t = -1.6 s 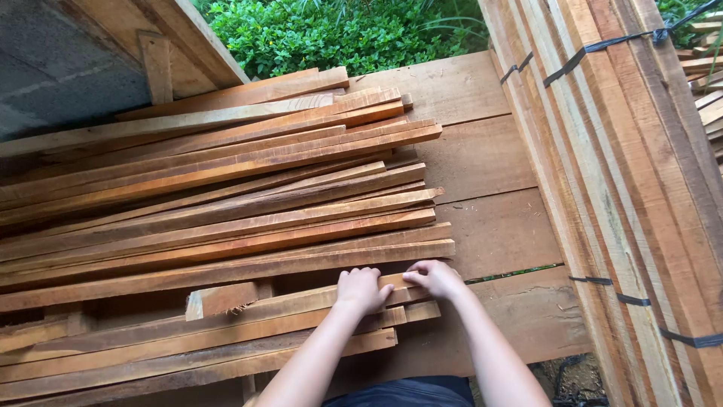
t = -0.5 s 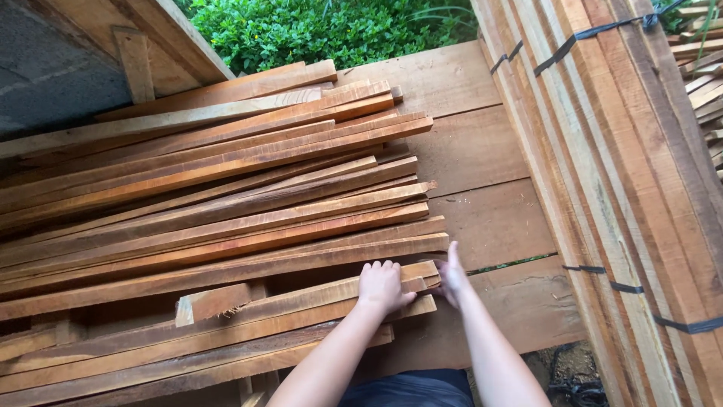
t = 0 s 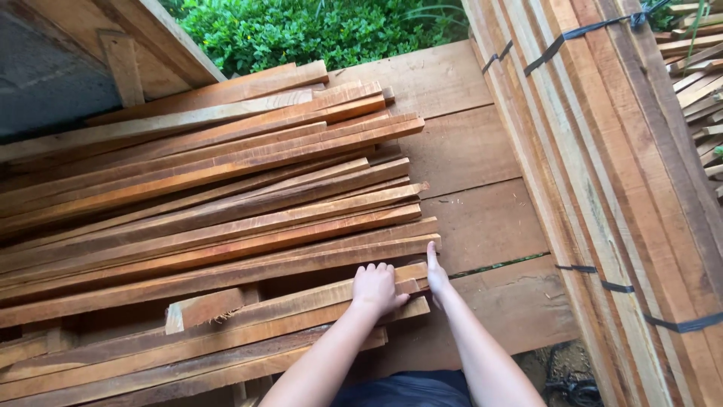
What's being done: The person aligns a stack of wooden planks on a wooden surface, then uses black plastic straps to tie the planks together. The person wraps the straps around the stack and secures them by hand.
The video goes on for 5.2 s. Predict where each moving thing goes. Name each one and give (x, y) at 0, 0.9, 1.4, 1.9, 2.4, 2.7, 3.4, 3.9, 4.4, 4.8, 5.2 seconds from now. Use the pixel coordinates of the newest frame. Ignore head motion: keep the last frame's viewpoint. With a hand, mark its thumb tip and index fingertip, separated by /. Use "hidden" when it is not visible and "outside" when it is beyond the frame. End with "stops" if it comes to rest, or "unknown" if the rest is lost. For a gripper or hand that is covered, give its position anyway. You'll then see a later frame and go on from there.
left hand: (405, 299)/(387, 275) (413, 298)/(386, 272) (409, 331)/(386, 270) (407, 325)/(395, 258) (406, 321)/(398, 263) (408, 324)/(397, 264) (422, 300)/(397, 266) stops
right hand: (432, 244)/(424, 261) (436, 297)/(428, 296) (451, 253)/(414, 267) (467, 281)/(441, 283) (386, 337)/(377, 322) (378, 327)/(375, 320) (435, 314)/(425, 306) (437, 308)/(435, 294) (435, 313)/(434, 287) (438, 311)/(435, 287) (455, 272)/(424, 274)

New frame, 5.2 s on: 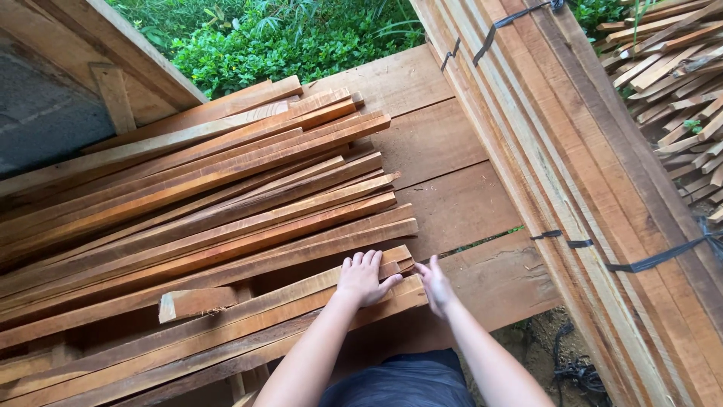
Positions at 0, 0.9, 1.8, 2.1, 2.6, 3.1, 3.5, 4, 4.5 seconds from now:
stack of long wooden planks: (212, 346) (212, 344) (211, 351) (211, 354) (207, 354) (211, 353) (216, 352) (230, 346) (238, 335)
left hand: (400, 278)/(376, 250) (392, 272)/(380, 249) (369, 276)/(362, 256) (359, 275)/(354, 260) (375, 300)/(352, 256) (372, 295)/(352, 258) (372, 294)/(355, 261) (386, 291)/(371, 257) (424, 276)/(405, 243)
right hand: (435, 255)/(408, 262) (426, 235)/(417, 239) (426, 305)/(422, 295) (414, 307)/(406, 300) (399, 270)/(400, 261) (396, 272)/(401, 265) (408, 262)/(406, 263) (416, 251)/(409, 256) (428, 234)/(415, 246)

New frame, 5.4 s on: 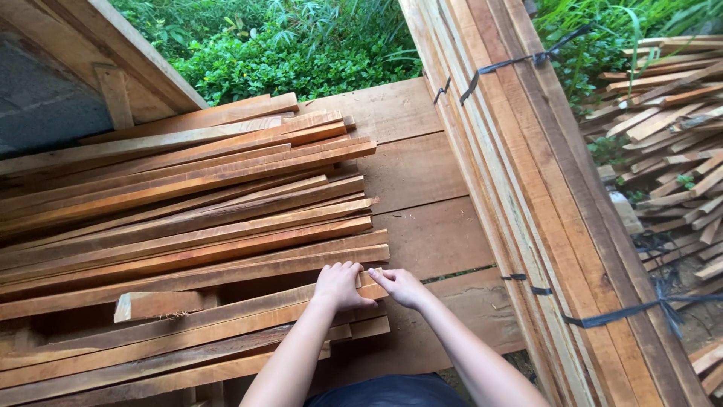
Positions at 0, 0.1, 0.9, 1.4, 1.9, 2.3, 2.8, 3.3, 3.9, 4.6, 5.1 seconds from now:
left hand: (374, 307)/(359, 271) (371, 307)/(358, 271) (374, 309)/(355, 277) (373, 302)/(355, 271) (376, 280)/(356, 268) (368, 301)/(353, 268) (352, 314)/(339, 267) (347, 309)/(336, 268) (362, 291)/(337, 277) (355, 286)/(340, 277) (355, 283)/(339, 273)
right hand: (370, 274)/(374, 279) (369, 277)/(372, 278) (367, 306)/(363, 305) (373, 300)/(365, 288) (410, 281)/(403, 273) (390, 286)/(384, 282) (352, 314)/(354, 312) (356, 310)/(360, 312) (392, 250)/(372, 269) (373, 250)/(362, 269) (378, 249)/(375, 267)

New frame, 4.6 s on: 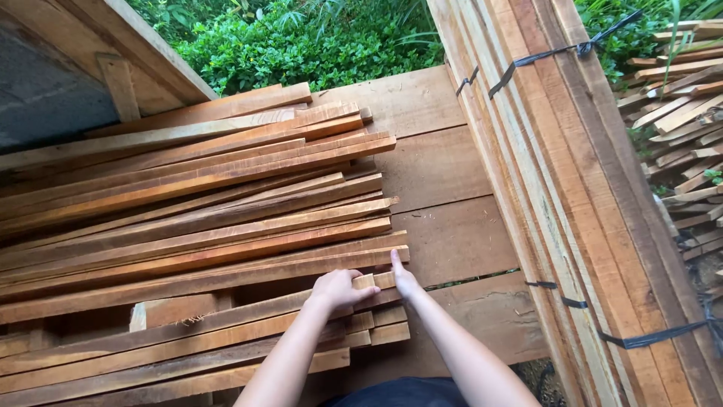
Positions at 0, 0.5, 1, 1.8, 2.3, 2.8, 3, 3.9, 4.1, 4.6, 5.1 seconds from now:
left hand: (378, 292)/(361, 280) (378, 289)/(360, 276) (358, 299)/(339, 267) (362, 288)/(340, 273) (363, 290)/(344, 277) stops
right hand: (394, 253)/(380, 270) (398, 251)/(393, 268) (366, 349)/(365, 308) (419, 334)/(419, 298) (420, 249)/(408, 267) (413, 249)/(383, 268) (409, 249)/(383, 268) (419, 273)/(391, 287) (408, 278)/(387, 286) (414, 279)/(401, 288) (431, 288)/(400, 295)

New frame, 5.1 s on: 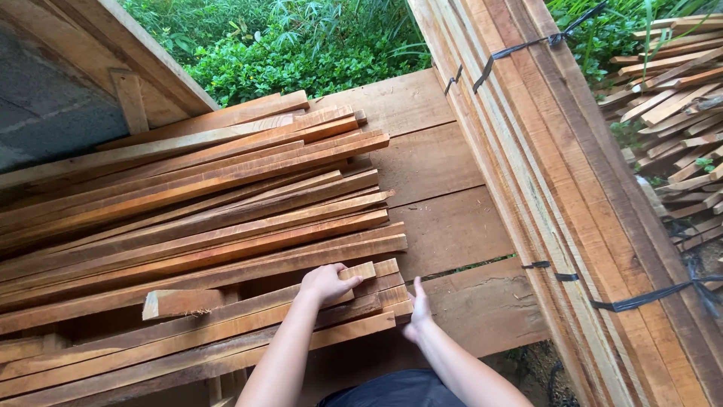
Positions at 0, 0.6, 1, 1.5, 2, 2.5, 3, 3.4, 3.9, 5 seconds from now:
left hand: (362, 280)/(345, 270) (362, 283)/(347, 269) (339, 295)/(327, 272) (331, 304)/(320, 273) (384, 294)/(365, 260) (382, 295)/(364, 263) (379, 295)/(365, 263) (381, 295)/(366, 262) (383, 297)/(367, 264) (355, 283)/(342, 267)
right hand: (427, 278)/(398, 287) (412, 260)/(392, 275) (360, 294)/(373, 267) (340, 303)/(334, 267) (395, 253)/(398, 241) (398, 243)/(419, 268) (379, 248)/(387, 256) (382, 247)/(392, 255) (392, 243)/(397, 266) (360, 336)/(348, 308)

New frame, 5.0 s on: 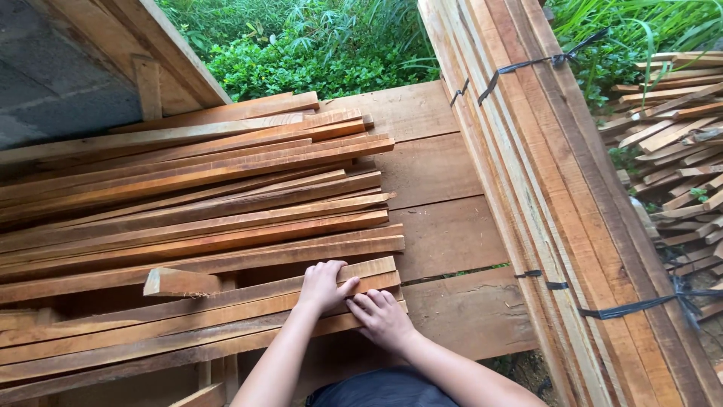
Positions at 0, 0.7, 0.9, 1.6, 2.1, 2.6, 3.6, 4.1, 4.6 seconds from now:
stack of long wooden planks: (207, 328) (205, 329) (207, 330) (206, 323) (206, 321) (204, 321) (207, 318) (201, 324) (126, 354)
left hand: (356, 280)/(344, 264) (365, 294)/(344, 260) (368, 346)/(355, 269) (356, 338)/(358, 269) (364, 339)/(356, 266) (360, 335)/(355, 266) (363, 336)/(358, 263) (360, 319)/(348, 259) (207, 347)/(203, 304)
right hand: (357, 333)/(348, 303) (412, 323)/(400, 295) (427, 318)/(419, 289) (407, 244)/(412, 255) (401, 237)/(396, 252) (405, 238)/(392, 249) (423, 257)/(421, 262) (378, 279)/(386, 267) (254, 352)/(262, 306)

